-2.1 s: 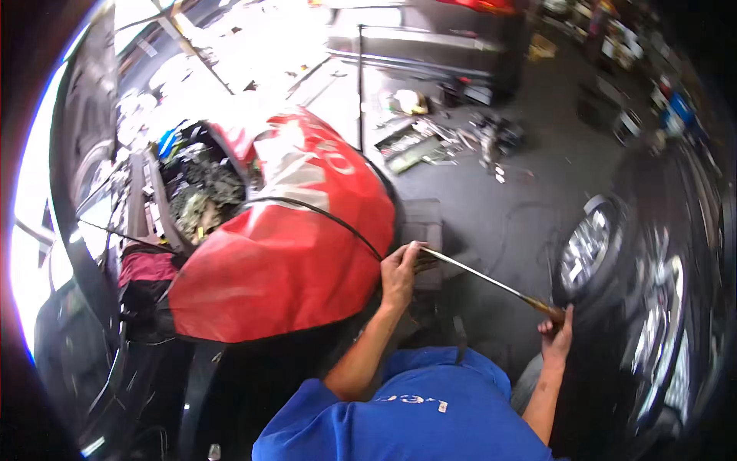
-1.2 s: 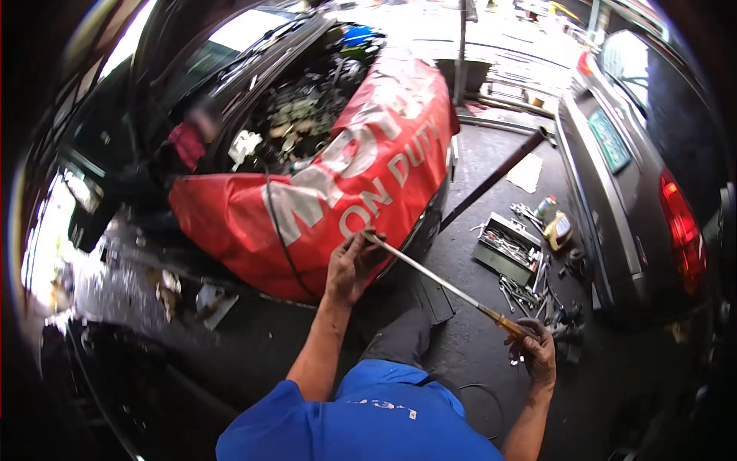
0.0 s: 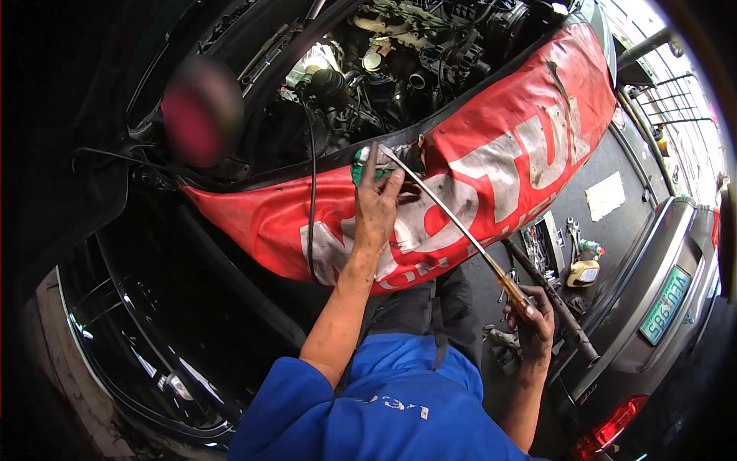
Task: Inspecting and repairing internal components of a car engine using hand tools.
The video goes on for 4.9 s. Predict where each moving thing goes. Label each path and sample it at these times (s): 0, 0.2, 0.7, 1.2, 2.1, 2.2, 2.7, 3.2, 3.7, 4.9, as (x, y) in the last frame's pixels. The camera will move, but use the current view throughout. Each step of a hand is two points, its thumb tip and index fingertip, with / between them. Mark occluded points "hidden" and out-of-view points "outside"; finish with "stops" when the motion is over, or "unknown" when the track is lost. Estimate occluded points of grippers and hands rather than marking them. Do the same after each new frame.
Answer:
long screwdriver with amber handle: (464, 229) (460, 206) (479, 199) (479, 184) (476, 105) (466, 93) (452, 90) (451, 91) (455, 94) (427, 83)
left hand: (402, 169)/(378, 146) (387, 149)/(364, 130) (432, 136)/(426, 125) (413, 120)/(410, 119) (417, 113)/(409, 119) (411, 106)/(405, 113) (420, 110)/(403, 116) (412, 102)/(390, 114) (415, 102)/(388, 109) (418, 101)/(395, 102)
right hand: (530, 307)/(522, 286) (534, 277)/(522, 262) (526, 242)/(514, 246) (553, 231)/(534, 240) (532, 130)/(532, 123) (515, 116)/(517, 106) (500, 120)/(500, 104) (499, 123)/(498, 104) (500, 124)/(499, 105) (481, 95)/(448, 78)

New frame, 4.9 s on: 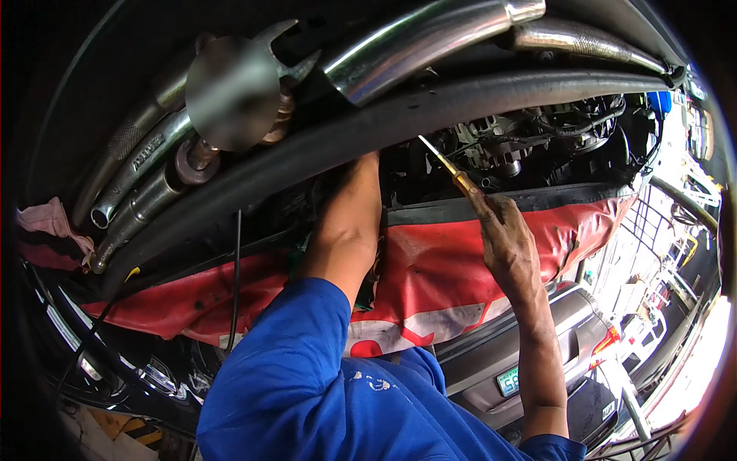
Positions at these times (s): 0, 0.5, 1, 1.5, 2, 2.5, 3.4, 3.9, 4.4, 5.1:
long screwdriver with amber handle: (443, 161) (447, 161) (446, 162) (446, 144) (460, 137) (455, 136) (448, 121) (454, 142) (463, 131) (465, 120)
left hand: (403, 107)/(375, 89) (406, 105)/(377, 91) (398, 106)/(387, 101) (401, 104)/(374, 90) (406, 104)/(380, 91) (405, 102)/(373, 91) stops
right hand: (491, 227)/(477, 190) (500, 228)/(479, 189) (500, 228)/(475, 192) (497, 190)/(485, 162) (511, 172)/(524, 160) (509, 153)/(534, 133) (519, 139)/(537, 128) (502, 151)/(520, 129) (514, 142)/(529, 120) (527, 140)/(547, 123)

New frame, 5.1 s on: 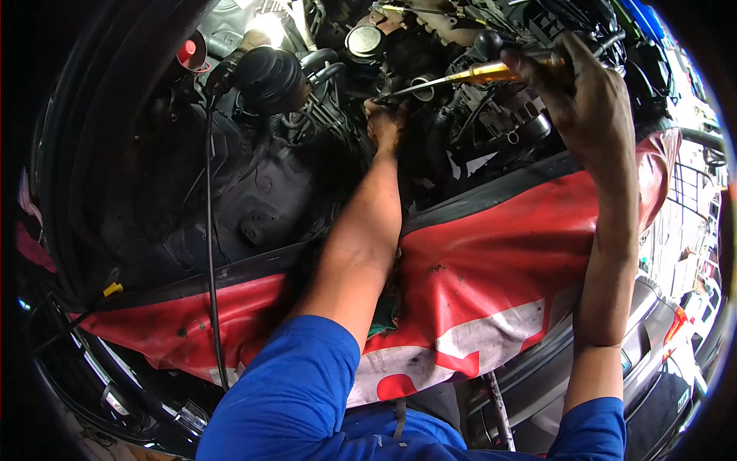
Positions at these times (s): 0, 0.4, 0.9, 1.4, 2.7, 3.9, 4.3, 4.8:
long screwdriver with amber handle: (461, 76) (462, 78) (458, 80) (471, 73) (449, 81) (445, 81) (456, 78) (465, 76)
left hand: (410, 99)/(374, 102) (408, 103)/(375, 104) (409, 103)/(374, 103) (409, 115)/(366, 106) unknown
right hand: (538, 75)/(551, 51) (529, 70)/(542, 51) (514, 68)/(528, 48) (512, 67)/(527, 41) (514, 77)/(528, 51) (506, 90)/(510, 58) (513, 77)/(526, 62) (533, 39)/(518, 22)

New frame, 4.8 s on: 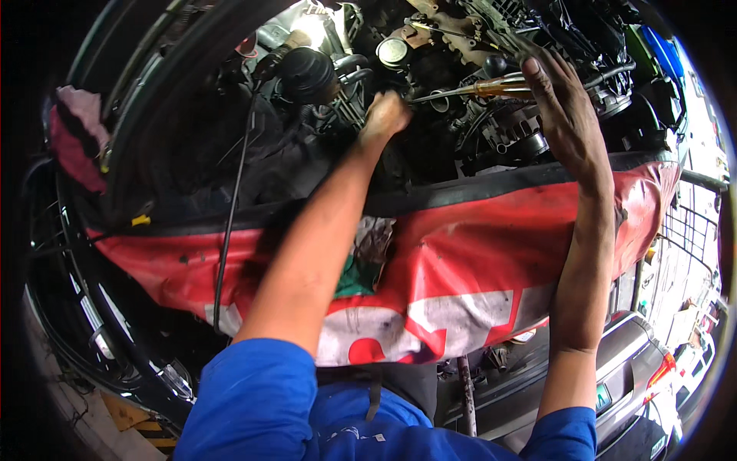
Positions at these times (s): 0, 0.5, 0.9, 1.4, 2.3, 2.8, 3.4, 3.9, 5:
long screwdriver with amber handle: (470, 90) (450, 88) (473, 96) (460, 93) (444, 89) (452, 91) (457, 91) (441, 87) (447, 89)
left hand: (399, 117)/(402, 105) (512, 99)/(495, 61) (540, 116)/(534, 85) (529, 110)/(523, 91) (528, 99)/(520, 77) (540, 120)/(539, 102) (545, 92)/(536, 86) (538, 103)/(535, 94) (540, 91)/(532, 77)
right hand: (528, 62)/(525, 46) (474, 52)/(471, 53) (484, 67)/(477, 51) (457, 50)/(468, 39) (451, 46)/(471, 30) (479, 42)/(486, 34) (477, 48)/(479, 29) (475, 34)/(472, 21) (473, 35)/(475, 28)

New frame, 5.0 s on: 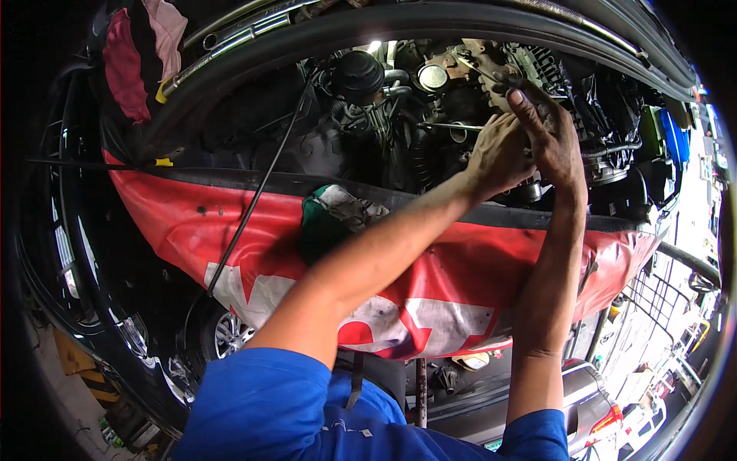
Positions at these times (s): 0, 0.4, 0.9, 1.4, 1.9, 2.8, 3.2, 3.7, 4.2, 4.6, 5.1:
long screwdriver with amber handle: (473, 128) (471, 125) (480, 128) (473, 127) (475, 128) (462, 127) (467, 126) (468, 124) (466, 123) (468, 123) (455, 121)
left hand: (547, 149)/(545, 136) (539, 144)/(538, 133) (550, 160)/(549, 139) (545, 152)/(545, 127) (540, 159)/(541, 129) (533, 168)/(535, 150) (536, 136)/(535, 116) (540, 142)/(539, 127) (541, 144)/(537, 119) (535, 157)/(537, 132) (530, 152)/(532, 137)
right hand: (512, 95)/(511, 84) (511, 94)/(523, 86) (515, 93)/(523, 86) (508, 90)/(513, 84) (492, 102)/(506, 84) (494, 97)/(499, 86) (514, 79)/(510, 74) (505, 94)/(510, 82) (500, 93)/(507, 79) stops

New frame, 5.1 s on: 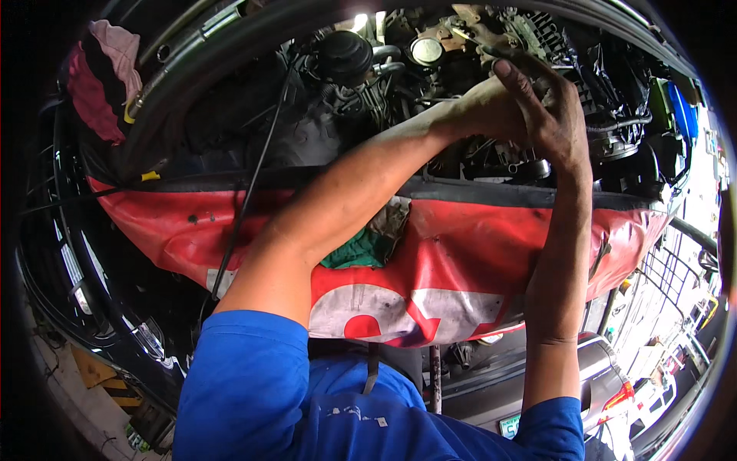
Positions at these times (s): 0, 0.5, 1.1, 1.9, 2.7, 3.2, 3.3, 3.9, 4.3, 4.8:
left hand: (538, 130)/(540, 114) (548, 114)/(541, 98) (545, 120)/(539, 103) (551, 119)/(546, 103) (544, 134)/(545, 114) (506, 114)/(501, 93) (515, 113)/(510, 96) (519, 112)/(504, 111) (521, 112)/(509, 106) (515, 99)/(503, 84)
right hand: (502, 71)/(511, 59) (514, 66)/(516, 59) (515, 64)/(511, 55) (514, 63)/(517, 53) (514, 57)/(516, 53) (500, 73)/(496, 97) (501, 75)/(503, 104) (534, 65)/(514, 66) (543, 63)/(526, 89) (525, 77)/(504, 85)

